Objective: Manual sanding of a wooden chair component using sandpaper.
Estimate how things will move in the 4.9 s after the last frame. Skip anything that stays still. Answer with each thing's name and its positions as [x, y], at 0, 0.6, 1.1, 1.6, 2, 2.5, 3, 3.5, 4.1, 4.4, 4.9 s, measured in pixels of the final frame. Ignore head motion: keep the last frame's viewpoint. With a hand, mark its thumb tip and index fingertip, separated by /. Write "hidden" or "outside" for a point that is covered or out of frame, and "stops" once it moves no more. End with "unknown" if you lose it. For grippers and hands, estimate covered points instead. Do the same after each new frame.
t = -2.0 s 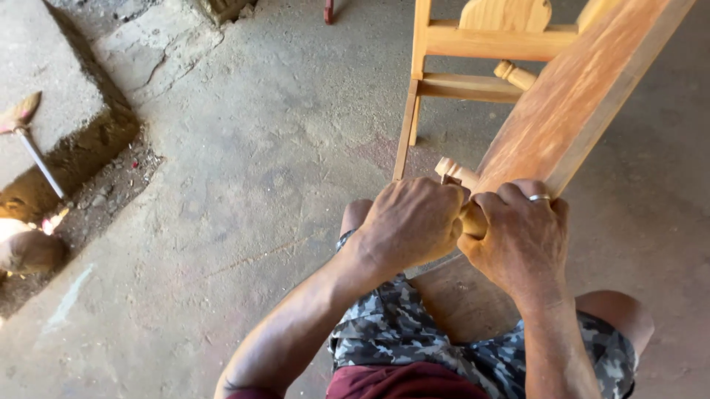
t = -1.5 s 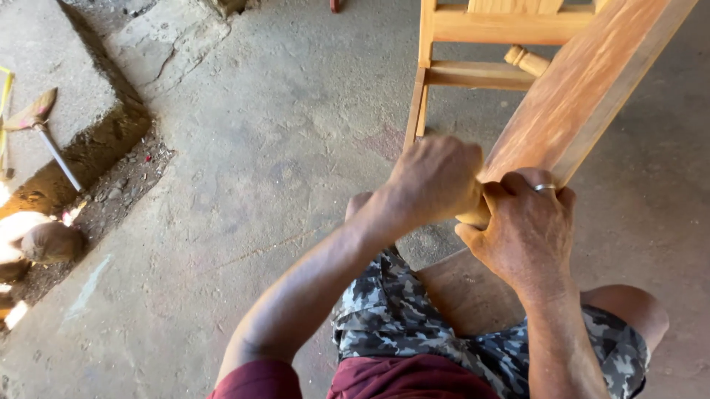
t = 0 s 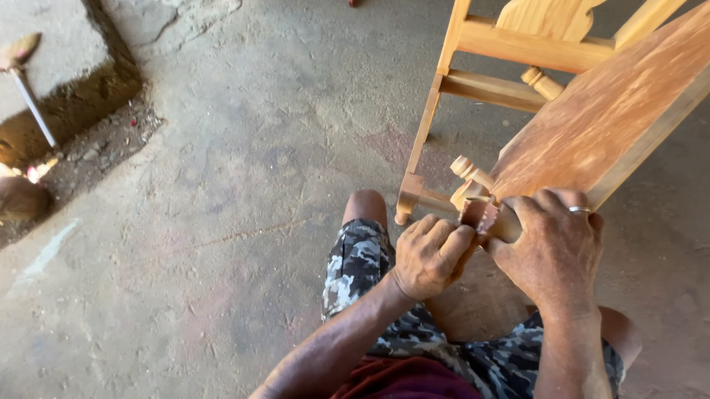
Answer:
folded reddish-brown sandpaper: [478, 215] [471, 224] [468, 223] [470, 221] [471, 229] [461, 223] [455, 219] [445, 204] stops
left hand: [471, 240]/[467, 231] [460, 214]/[475, 225] [465, 210]/[476, 216] [461, 212]/[470, 218] [461, 216]/[470, 222] [452, 212]/[457, 220] [449, 211]/[457, 217] [446, 207]/[454, 215] [448, 207]/[457, 213] stops
right hand: [486, 243]/[509, 206] [489, 246]/[515, 221] [496, 244]/[517, 218] [493, 237]/[513, 219] [491, 228]/[512, 215] [473, 238]/[501, 217] [479, 238]/[502, 219] [469, 239]/[500, 219] [476, 240]/[504, 219] [474, 238]/[503, 219] [467, 237]/[501, 219]

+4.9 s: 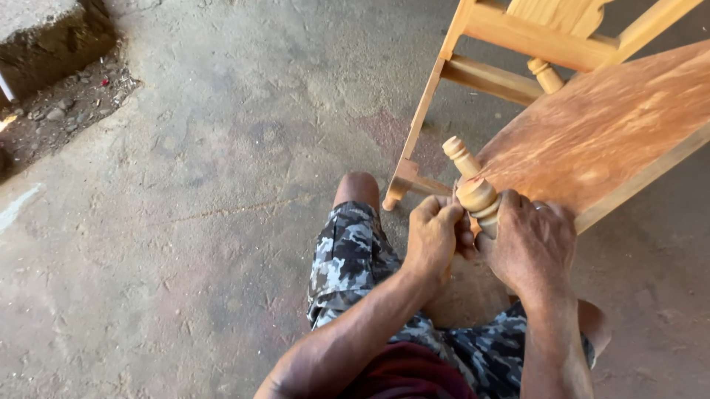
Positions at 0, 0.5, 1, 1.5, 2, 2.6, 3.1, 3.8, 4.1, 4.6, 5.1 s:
folded reddish-brown sandpaper: [456, 198] [460, 201] [449, 191] [446, 188] [515, 177] [503, 177] [522, 192] [527, 188] [528, 187] [519, 168] [501, 198]
left hand: [459, 205]/[464, 212] [460, 203]/[464, 210] [452, 195]/[459, 206] [462, 207]/[461, 213] [497, 215]/[500, 198] [495, 211]/[490, 203] [499, 229]/[496, 221] [506, 220]/[514, 206] [510, 217]/[511, 204] [499, 210]/[498, 198] [491, 218]/[491, 208]
right hand: [471, 233]/[506, 218] [476, 235]/[509, 217] [483, 239]/[510, 218] [479, 239]/[511, 219] [489, 232]/[509, 223] [490, 231]/[508, 224] [496, 229]/[512, 222] [481, 224]/[519, 227] [489, 223]/[521, 224] [482, 229]/[515, 218] [485, 225]/[511, 203]

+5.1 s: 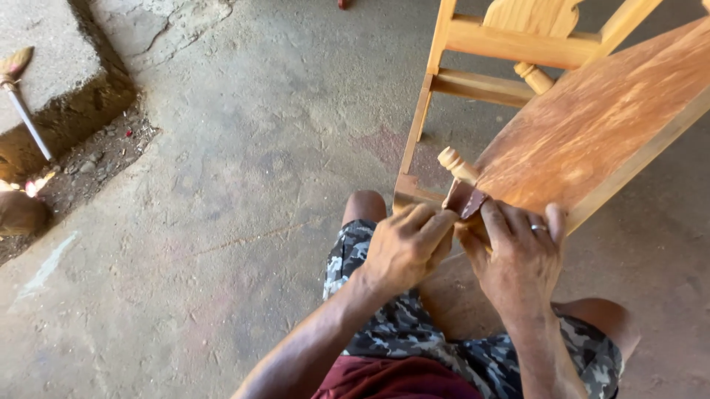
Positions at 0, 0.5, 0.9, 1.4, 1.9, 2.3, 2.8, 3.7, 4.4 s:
folded reddish-brown sandpaper: [465, 201] [477, 172] [467, 181] [456, 193] [443, 205] [456, 195] [464, 191] [429, 212] [431, 207]
left hand: [458, 221]/[456, 211] [471, 194]/[470, 185] [475, 182]/[476, 185] [479, 189]/[481, 186] [446, 233]/[443, 215] [448, 233]/[451, 210] [451, 228]/[453, 207] [426, 218]/[431, 225] [428, 195]/[436, 213]
right hand: [462, 228]/[484, 204] [455, 230]/[475, 210] [454, 229]/[480, 201] [453, 230]/[476, 202] [450, 238]/[477, 199] [453, 231]/[481, 217] stops

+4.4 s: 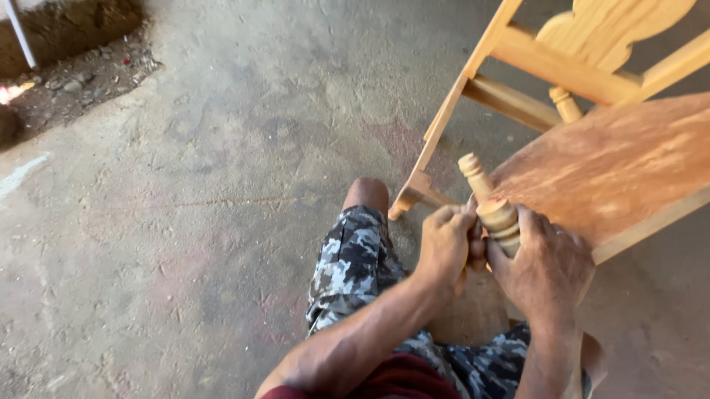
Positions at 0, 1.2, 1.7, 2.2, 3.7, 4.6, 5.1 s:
folded reddish-brown sandpaper: [472, 211] [475, 215] [502, 190] [486, 214] [507, 195] [483, 201] [478, 204]
left hand: [472, 198]/[475, 218] [471, 212]/[477, 227] [496, 233]/[497, 215] [486, 247]/[490, 225] [478, 197]/[490, 207] [471, 198]/[467, 214] [471, 209]/[474, 221]

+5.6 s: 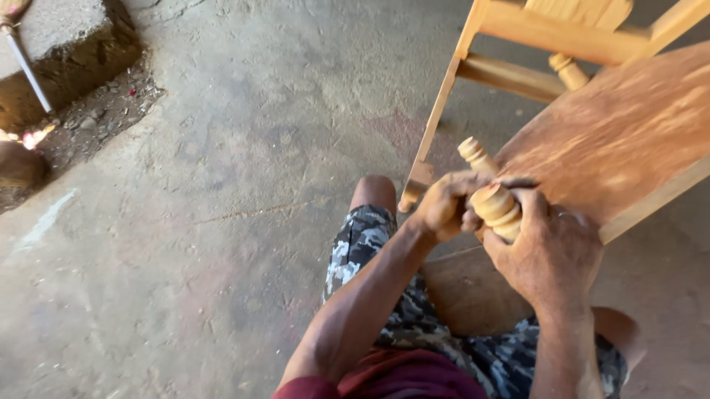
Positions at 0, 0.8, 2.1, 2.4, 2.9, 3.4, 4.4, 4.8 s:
folded reddish-brown sandpaper: [510, 183] [498, 190] [504, 178] [500, 180] [465, 206] [489, 183] [486, 202] [508, 199]
left hand: [478, 184]/[496, 190] [470, 183]/[484, 192] [470, 184]/[481, 194] [469, 183]/[476, 197] [456, 214]/[461, 230] [478, 227]/[482, 203] [473, 241]/[481, 221] [488, 243]/[499, 217]
right hand: [476, 226]/[521, 200] [486, 234]/[519, 199] [489, 229]/[522, 199] [485, 227]/[519, 204] [478, 234]/[516, 209] [484, 237]/[515, 208] [484, 230]/[514, 213] [497, 221]/[515, 218]

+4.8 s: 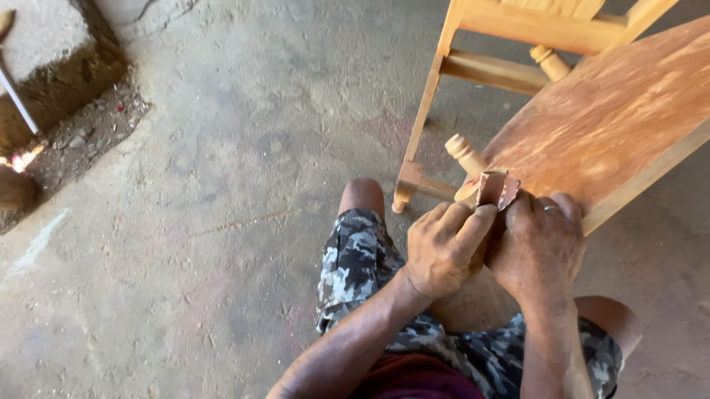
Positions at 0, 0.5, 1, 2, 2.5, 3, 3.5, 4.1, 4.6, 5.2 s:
folded reddish-brown sandpaper: [497, 190] [490, 201] [435, 200] [492, 174] [443, 202] [479, 196] [469, 201] [507, 182] [477, 188] [434, 195]
left hand: [480, 234]/[489, 208] [484, 232]/[485, 211] [432, 210]/[437, 218] [461, 181]/[463, 189] [440, 200]/[451, 215] [453, 227]/[456, 207] [451, 236]/[455, 210] [478, 231]/[479, 200] [446, 225]/[454, 205] [431, 224]/[432, 205]
right hand: [489, 213]/[506, 209] [488, 218]/[507, 206] [473, 230]/[503, 200] [468, 228]/[497, 198] [470, 222]/[501, 204] [461, 233]/[496, 204] [464, 228]/[493, 201] [486, 215]/[502, 220] [461, 230]/[496, 203] [460, 224]/[494, 203]

